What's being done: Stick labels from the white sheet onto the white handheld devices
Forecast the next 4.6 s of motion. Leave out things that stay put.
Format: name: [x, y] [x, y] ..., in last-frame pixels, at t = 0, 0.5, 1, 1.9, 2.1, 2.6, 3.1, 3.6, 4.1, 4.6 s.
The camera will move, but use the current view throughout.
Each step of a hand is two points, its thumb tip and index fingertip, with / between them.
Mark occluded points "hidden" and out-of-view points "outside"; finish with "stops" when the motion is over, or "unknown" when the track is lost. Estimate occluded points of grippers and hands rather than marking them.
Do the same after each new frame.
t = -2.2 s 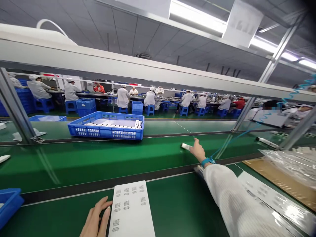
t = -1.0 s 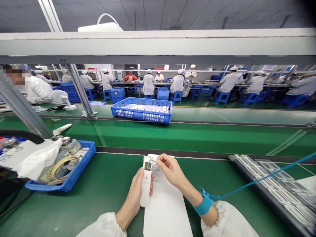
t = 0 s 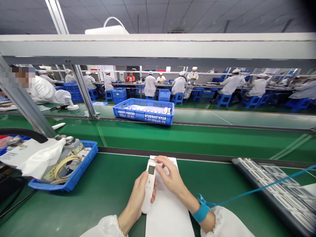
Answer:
white handheld thermometer: [149, 186] [134, 178] [135, 174] [142, 170] [143, 170] [154, 184] [158, 189] [156, 189] stops
white frame sticker: [152, 169] [142, 163] [146, 160] [146, 159] [146, 159] [152, 166] [156, 171] stops
left hand: [150, 170]/[155, 183] [147, 166]/[146, 172] [149, 164]/[149, 167] [151, 162]/[150, 164] [150, 162]/[150, 164] [157, 178]/[156, 171] [161, 180]/[161, 179] [161, 178]/[161, 179] [159, 175]/[161, 179] [158, 175]/[160, 178]
right hand: [157, 166]/[153, 162] [159, 171]/[156, 172] [159, 176]/[155, 177] [158, 175]/[155, 178] [155, 174]/[154, 178] [158, 169]/[159, 172] [159, 167]/[160, 173] [158, 167]/[160, 173] [158, 166]/[160, 173] [157, 168]/[156, 169]

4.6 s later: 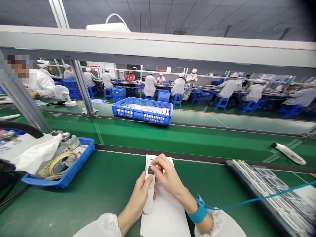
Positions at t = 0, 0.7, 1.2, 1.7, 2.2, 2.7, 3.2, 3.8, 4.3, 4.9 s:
white handheld thermometer: [149, 186] [151, 179] [165, 157] [175, 141] stops
clear strip of white frame stickers: hidden hidden hidden [271, 200] [273, 200] [230, 220] [219, 215] [195, 175] [202, 183] [211, 172]
clear strip of white frame stickers: hidden hidden hidden hidden hidden [269, 195] [269, 195] [269, 218] outside [232, 186]
white frame sticker: [151, 170] [158, 169] hidden hidden hidden hidden hidden hidden hidden hidden
left hand: [154, 173]/[156, 176] [148, 161]/[151, 168] [144, 160]/[145, 160] [144, 161]/[145, 161] [145, 162]/[144, 161] [182, 169]/[182, 167] [196, 183]/[198, 180] [199, 176]/[193, 171] [193, 170]/[189, 167] [207, 160]/[201, 155]
right hand: [153, 166]/[152, 167] [161, 173]/[158, 163] unknown

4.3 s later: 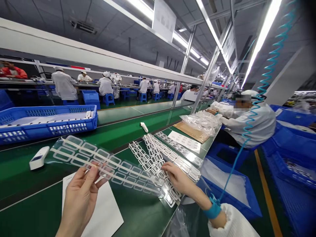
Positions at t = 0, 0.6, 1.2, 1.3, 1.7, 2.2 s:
clear strip of white frame stickers: [109, 167] [114, 155] [113, 201] [112, 200] [106, 203] [104, 208]
clear strip of white frame stickers: [152, 170] [137, 153] stops
left hand: [97, 163]/[97, 161] [103, 149]/[101, 147] [112, 184]/[114, 183] [112, 183]/[113, 184] [111, 174]/[112, 179] [109, 175]/[110, 180]
right hand: [167, 173]/[159, 170] [177, 194]/[172, 206] [118, 161]/[118, 164] [114, 159]/[116, 165] [111, 163]/[115, 167] [109, 168]/[113, 171]

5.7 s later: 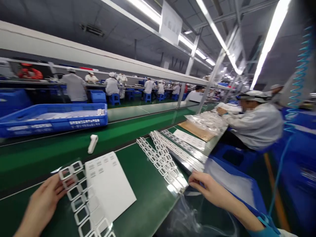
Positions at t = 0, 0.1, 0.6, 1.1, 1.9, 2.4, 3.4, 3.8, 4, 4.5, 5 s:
white handheld thermometer: [93, 144] [93, 144] [93, 144] [93, 144] [60, 149] [70, 174] [83, 182] [83, 184] [83, 184] [86, 183] [87, 184]
clear strip of white frame stickers: hidden [85, 205] [74, 204] [64, 206] [38, 201] stops
white frame sticker: hidden hidden [85, 165] [82, 165] [98, 149] [93, 152] [81, 166] [80, 168] [78, 168] [83, 168] [82, 169]
right hand: [190, 181]/[191, 188] [167, 174]/[168, 181] [89, 157]/[88, 162] [88, 159]/[91, 163] [100, 145]/[104, 148] [95, 147]/[99, 150] [84, 159]/[89, 162] [85, 160]/[85, 166] [87, 165]/[79, 166] [85, 160]/[84, 160] [104, 161]/[101, 165]

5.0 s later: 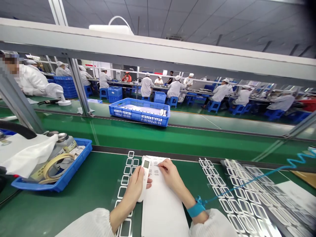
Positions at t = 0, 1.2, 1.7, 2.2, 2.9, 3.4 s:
white handheld thermometer: [144, 178] [144, 178] [146, 182] stops
left hand: [145, 166]/[147, 171] [145, 166]/[147, 169] [154, 175]/[152, 171] [154, 174]/[153, 174] [154, 174]/[153, 176] [150, 171]/[152, 176]
right hand: [162, 166]/[158, 168] [160, 165]/[161, 169] [151, 166]/[152, 171] [152, 164]/[153, 170] [152, 164]/[153, 170] [153, 164]/[150, 168]

